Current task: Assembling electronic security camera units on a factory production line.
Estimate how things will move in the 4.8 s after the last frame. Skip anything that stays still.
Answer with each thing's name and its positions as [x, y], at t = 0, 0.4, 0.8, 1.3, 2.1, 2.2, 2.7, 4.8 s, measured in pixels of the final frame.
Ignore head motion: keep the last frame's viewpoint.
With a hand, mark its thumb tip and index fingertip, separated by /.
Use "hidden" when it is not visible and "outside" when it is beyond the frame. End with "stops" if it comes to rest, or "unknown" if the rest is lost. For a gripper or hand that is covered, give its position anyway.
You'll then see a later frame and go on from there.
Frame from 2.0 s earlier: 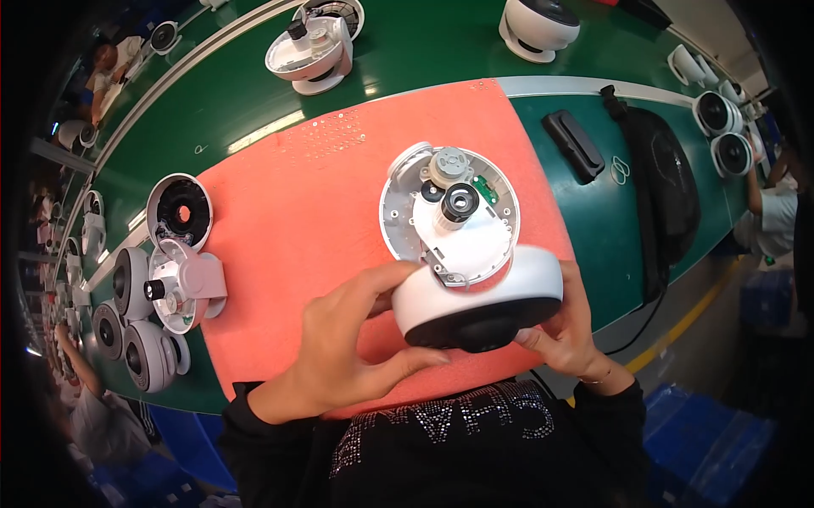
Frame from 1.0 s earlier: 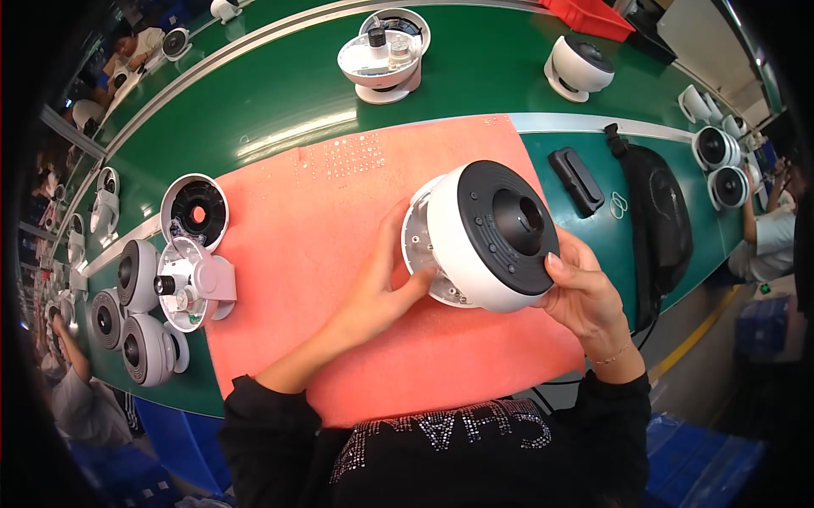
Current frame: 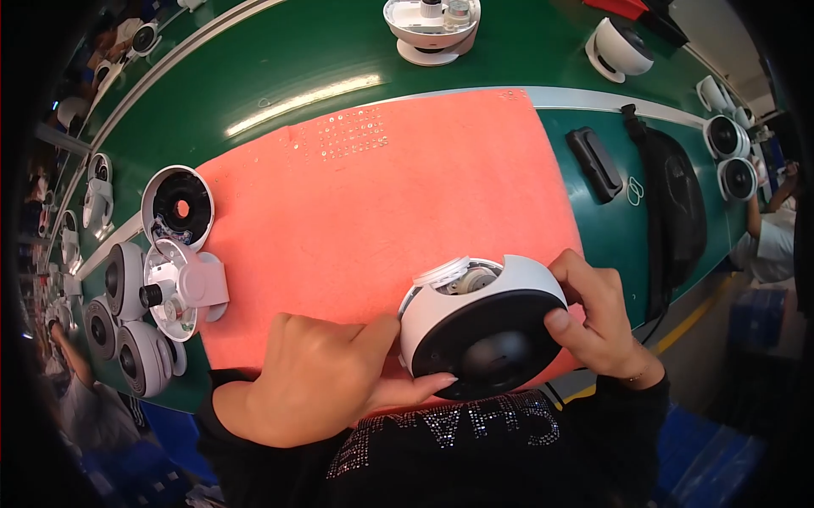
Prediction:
white dome security camera: [483, 326] [476, 326] [486, 335] [493, 346] [418, 264] [356, 194] [305, 91] [366, 29]
white dome security camera: [432, 25] [432, 25] [432, 25] [432, 25] [432, 25] [432, 25] [432, 25] [359, 301]
left hand: [434, 382]/[378, 346] [428, 384]/[365, 358] [421, 374]/[369, 352] [423, 368]/[369, 350] [377, 275]/[337, 158] [317, 225]/[309, 132] [243, 122]/[284, 88] [278, 321]/[334, 311]
right hand: [532, 328]/[547, 289] [517, 314]/[536, 304] [511, 305]/[540, 297] [492, 395]/[467, 355] [403, 230]/[417, 125] [382, 208]/[387, 72] [319, 153]/[348, 51] [432, 237]/[391, 181]

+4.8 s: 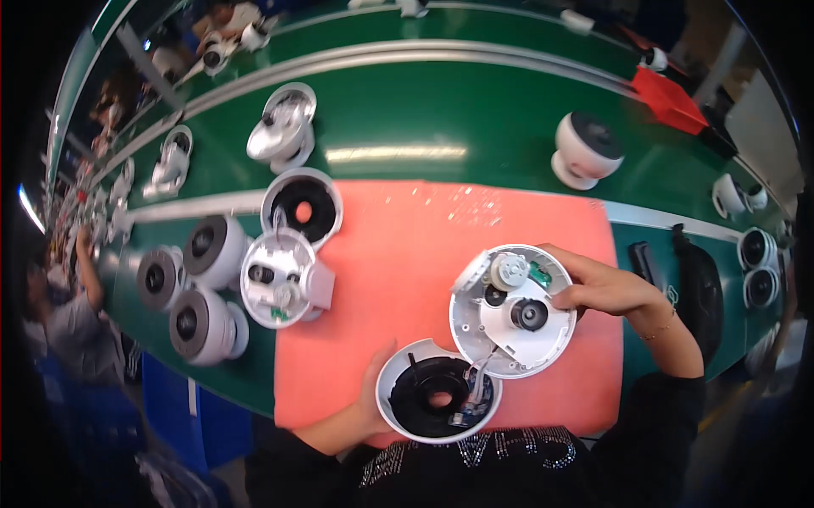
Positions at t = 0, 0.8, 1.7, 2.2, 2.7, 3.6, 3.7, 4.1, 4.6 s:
white dome security camera: [490, 337] [483, 348] [531, 364] [527, 365] [528, 367] [526, 359] [525, 363] [530, 322] [496, 150]
left hand: [390, 342]/[446, 347] [342, 401]/[395, 360] [489, 401]/[474, 375] [494, 401]/[446, 377] [498, 393]/[447, 376] [497, 388]/[445, 367] [491, 381]/[445, 359] [513, 381]/[503, 280] [425, 166]/[431, 129]
right hand: [555, 299]/[526, 254] [433, 463]/[395, 452] [573, 400]/[577, 356] [564, 356]/[579, 349] [561, 348]/[578, 339] [550, 392]/[538, 341] [549, 362]/[548, 305] [537, 369]/[560, 289] [504, 234]/[537, 124]

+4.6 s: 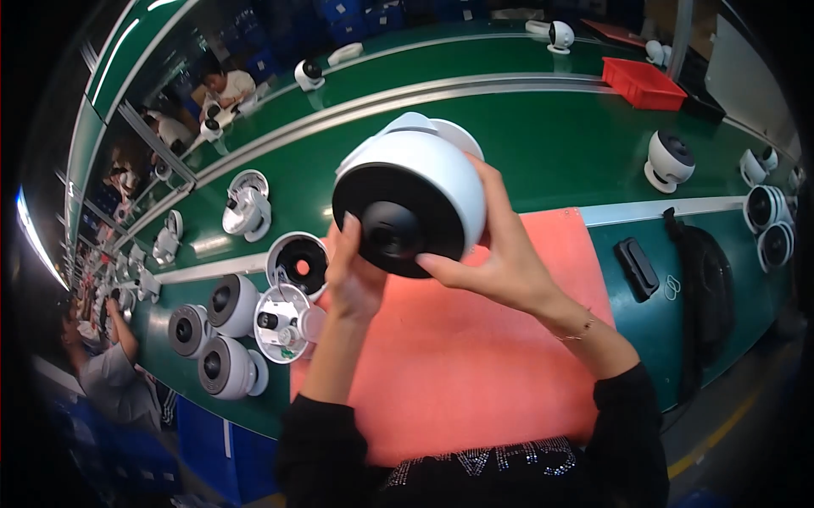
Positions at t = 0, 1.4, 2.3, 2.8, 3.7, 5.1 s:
white dome security camera: [410, 197] [592, 182] stops
white dome security camera: hidden [426, 209] [472, 379] [465, 379] [472, 379] [474, 341]
left hand: [350, 224]/[369, 185] [367, 178]/[383, 185] [512, 326]/[508, 333] [448, 466]/[439, 431] [460, 461]/[447, 434] [440, 393]/[401, 343]
right hand: [429, 272]/[457, 157] [500, 216]/[523, 182] [541, 386]/[530, 346] [531, 458]/[531, 414] [509, 447]/[507, 405] [507, 313]/[480, 308]

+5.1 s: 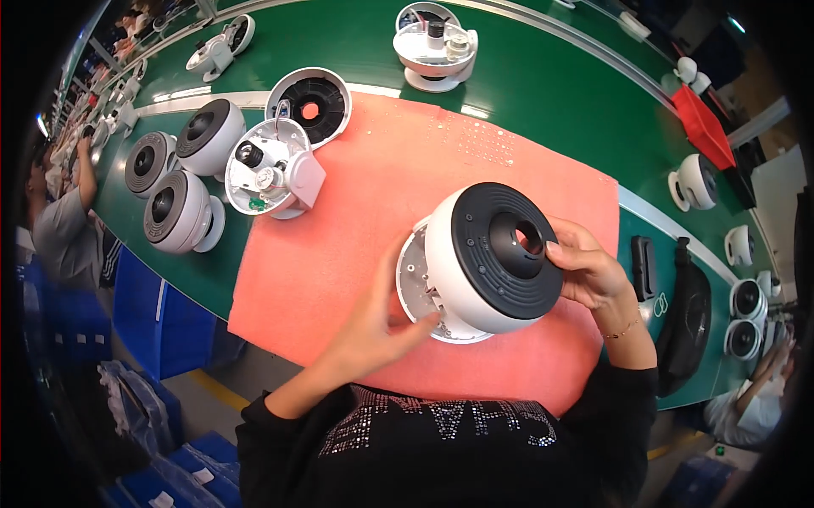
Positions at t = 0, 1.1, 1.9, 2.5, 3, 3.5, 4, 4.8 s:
white dome security camera: [481, 263] [470, 301] [466, 278] [466, 274] [465, 267] [497, 119] [495, 49] [567, 76]
white dome security camera: [435, 48] [435, 48] [435, 48] [435, 48] [435, 48] [435, 48] [435, 48] [613, 108]
left hand: [430, 309]/[405, 230] [436, 381]/[411, 331] [425, 286]/[380, 268] [418, 290]/[376, 273] [428, 277]/[440, 228] [442, 165]/[432, 85] [410, 32]/[447, 34] [478, 48]/[469, 46]
right hand: [549, 247]/[510, 228] [494, 375]/[525, 275] [509, 242]/[534, 271] [473, 323]/[458, 270] [487, 262]/[491, 227] [487, 140]/[516, 89] [462, 99]/[523, 39] [616, 126]/[611, 126]

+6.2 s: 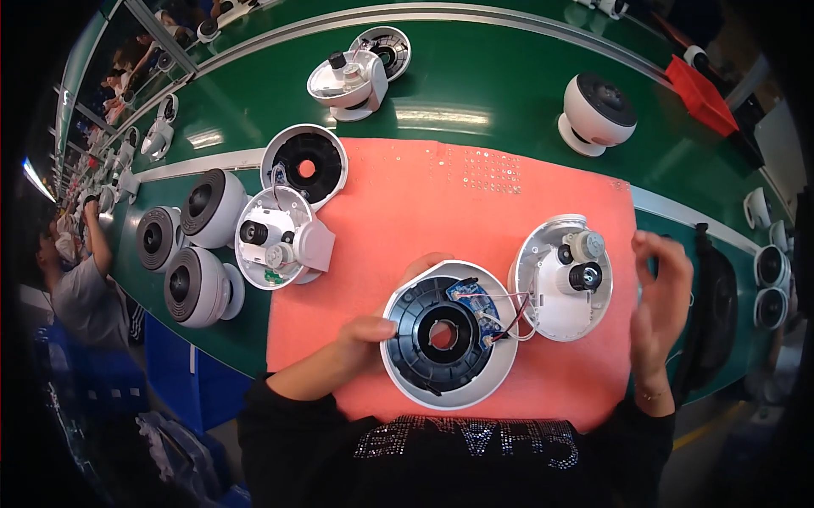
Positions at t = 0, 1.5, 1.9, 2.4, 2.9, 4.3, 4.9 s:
white dome security camera: [509, 305] [550, 351] [546, 354] [550, 350] [542, 348] [456, 80] [475, 81]
white dome security camera: [354, 76] [354, 76] [354, 76] [354, 76] [354, 76] [354, 76] [609, 91]
left hand: [395, 322]/[453, 262] [511, 396]/[483, 335] [507, 379]/[458, 340] [511, 373]/[457, 340] [496, 358]/[463, 320] [409, 58]/[443, 70] outside/[596, 502]
right hand: [606, 322]/[629, 244] [586, 367]/[603, 356] [584, 337]/[594, 347] [580, 355]/[600, 322] [576, 345]/[572, 290] [505, 116]/[505, 112] [596, 116]/[591, 120]

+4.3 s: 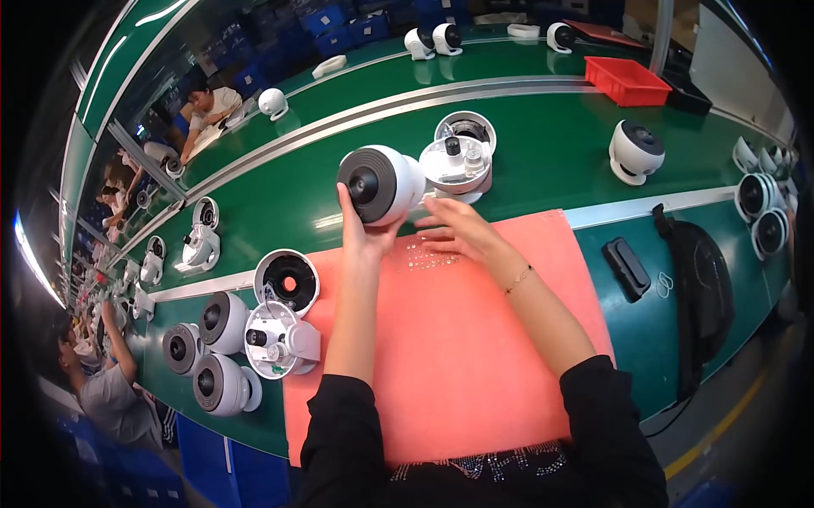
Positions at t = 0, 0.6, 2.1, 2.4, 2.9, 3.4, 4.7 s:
white dome security camera: [380, 185] [401, 177] stops
white dome security camera: [458, 159] [494, 148] [473, 347] [483, 345] [510, 354] [487, 375] [478, 369]
left hand: [336, 182]/[370, 178] outside/[584, 507] outside [400, 418]/[416, 403] [477, 374]/[485, 311] [470, 447]/[446, 392] [469, 416]/[421, 394]
right hand: [420, 204]/[430, 196] [508, 165]/[510, 170] [407, 414]/[394, 386] [431, 440]/[405, 416] [603, 388]/[612, 338] [543, 418]/[540, 373] [518, 419]/[482, 394]

